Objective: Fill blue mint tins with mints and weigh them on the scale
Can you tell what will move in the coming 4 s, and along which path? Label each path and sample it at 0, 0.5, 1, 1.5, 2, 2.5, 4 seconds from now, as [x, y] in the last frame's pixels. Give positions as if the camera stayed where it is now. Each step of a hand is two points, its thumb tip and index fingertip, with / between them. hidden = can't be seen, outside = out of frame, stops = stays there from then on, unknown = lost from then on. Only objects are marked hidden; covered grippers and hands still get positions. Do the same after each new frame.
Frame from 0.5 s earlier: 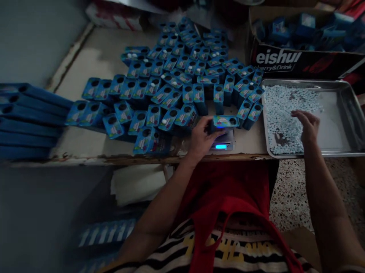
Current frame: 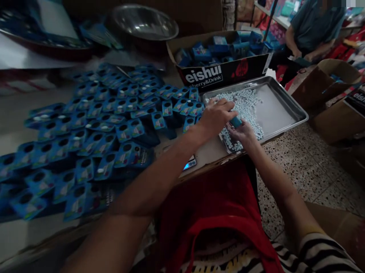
blue mint tin: [234, 120] [226, 114] [161, 147] [161, 151] stops
handful of white mints: hidden hidden [246, 121] [190, 126] [176, 129] [165, 132] hidden
left hand: [228, 115]/[233, 118] [222, 113]/[227, 110] [172, 149]/[157, 145] [159, 173]/[130, 159] [130, 190]/[103, 182] [149, 180]/[129, 168] [149, 168]/[128, 155]

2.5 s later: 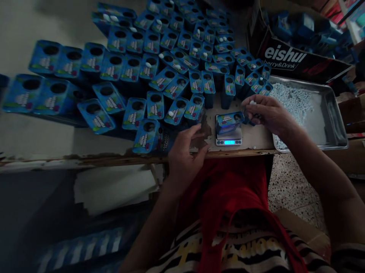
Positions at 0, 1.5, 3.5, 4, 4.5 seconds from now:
blue mint tin: [230, 121] [230, 121] outside outside outside
left hand: [209, 144]/[200, 126] [214, 133]/[207, 113] outside [86, 112]/[40, 82] unknown
right hand: [241, 107]/[244, 106] [251, 129]/[251, 131] unknown

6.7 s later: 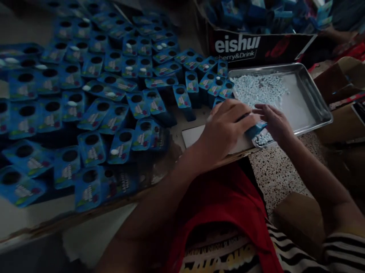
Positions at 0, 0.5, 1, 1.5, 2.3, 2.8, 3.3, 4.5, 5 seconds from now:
blue mint tin: [255, 127] [258, 111] [258, 108] [192, 137] [189, 138] [189, 138] [196, 137] hidden outside
blue mint tin: [229, 110] [229, 110] [229, 110] [229, 110] [229, 110] [229, 110] [229, 110] [208, 134] [193, 139]
left hand: [242, 121]/[254, 118] [254, 106]/[261, 108] [252, 107]/[254, 100] [200, 140]/[181, 132] [175, 154]/[153, 141] [178, 152]/[156, 136] [203, 142]/[190, 127] unknown
right hand: [260, 106]/[254, 109] [260, 110]/[258, 110] [260, 109]/[257, 108] [254, 108]/[253, 108] [258, 118]/[259, 115] unknown

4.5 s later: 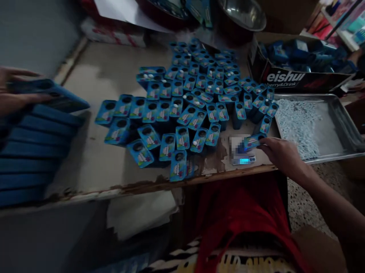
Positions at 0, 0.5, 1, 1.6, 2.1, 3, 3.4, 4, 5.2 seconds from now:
right hand: [260, 145]/[259, 145] [279, 129]/[285, 134] [272, 136]/[273, 136] [255, 138]/[260, 135] [254, 139]/[250, 139] [252, 139]/[252, 141] [283, 137]/[285, 135] [251, 137]/[250, 137] [299, 136]/[299, 133]

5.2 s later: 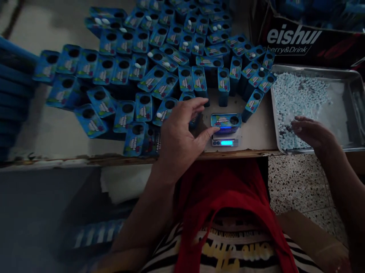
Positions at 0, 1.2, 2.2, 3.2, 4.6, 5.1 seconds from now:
blue mint tin: [225, 123] [225, 123] [227, 125] outside hidden outside
blue mint tin: [253, 103] [253, 103] [253, 103] [257, 108] [226, 119] [226, 119]
left hand: [216, 125]/[206, 101] [209, 137]/[203, 115] [219, 128]/[223, 102] outside unknown
right hand: [296, 121]/[298, 119] [246, 95]/[246, 100] [257, 101]/[254, 110] [272, 109]/[261, 106] [282, 120]/[287, 124] [301, 127]/[301, 125]

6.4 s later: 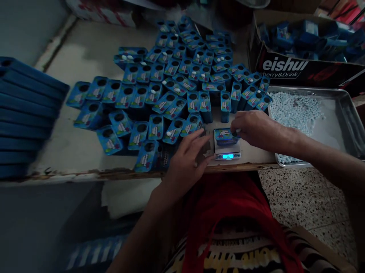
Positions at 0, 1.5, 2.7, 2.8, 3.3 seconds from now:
handful of white mints: hidden [304, 130] [246, 128] stops
left hand: [210, 152]/[212, 136] [201, 149]/[205, 135] [208, 152]/[213, 136] [206, 151]/[212, 136] [206, 149]/[210, 132]
right hand: [239, 128]/[233, 135] [300, 122]/[300, 130] [232, 135]/[233, 132] [232, 138]/[232, 131] [232, 139]/[235, 132]

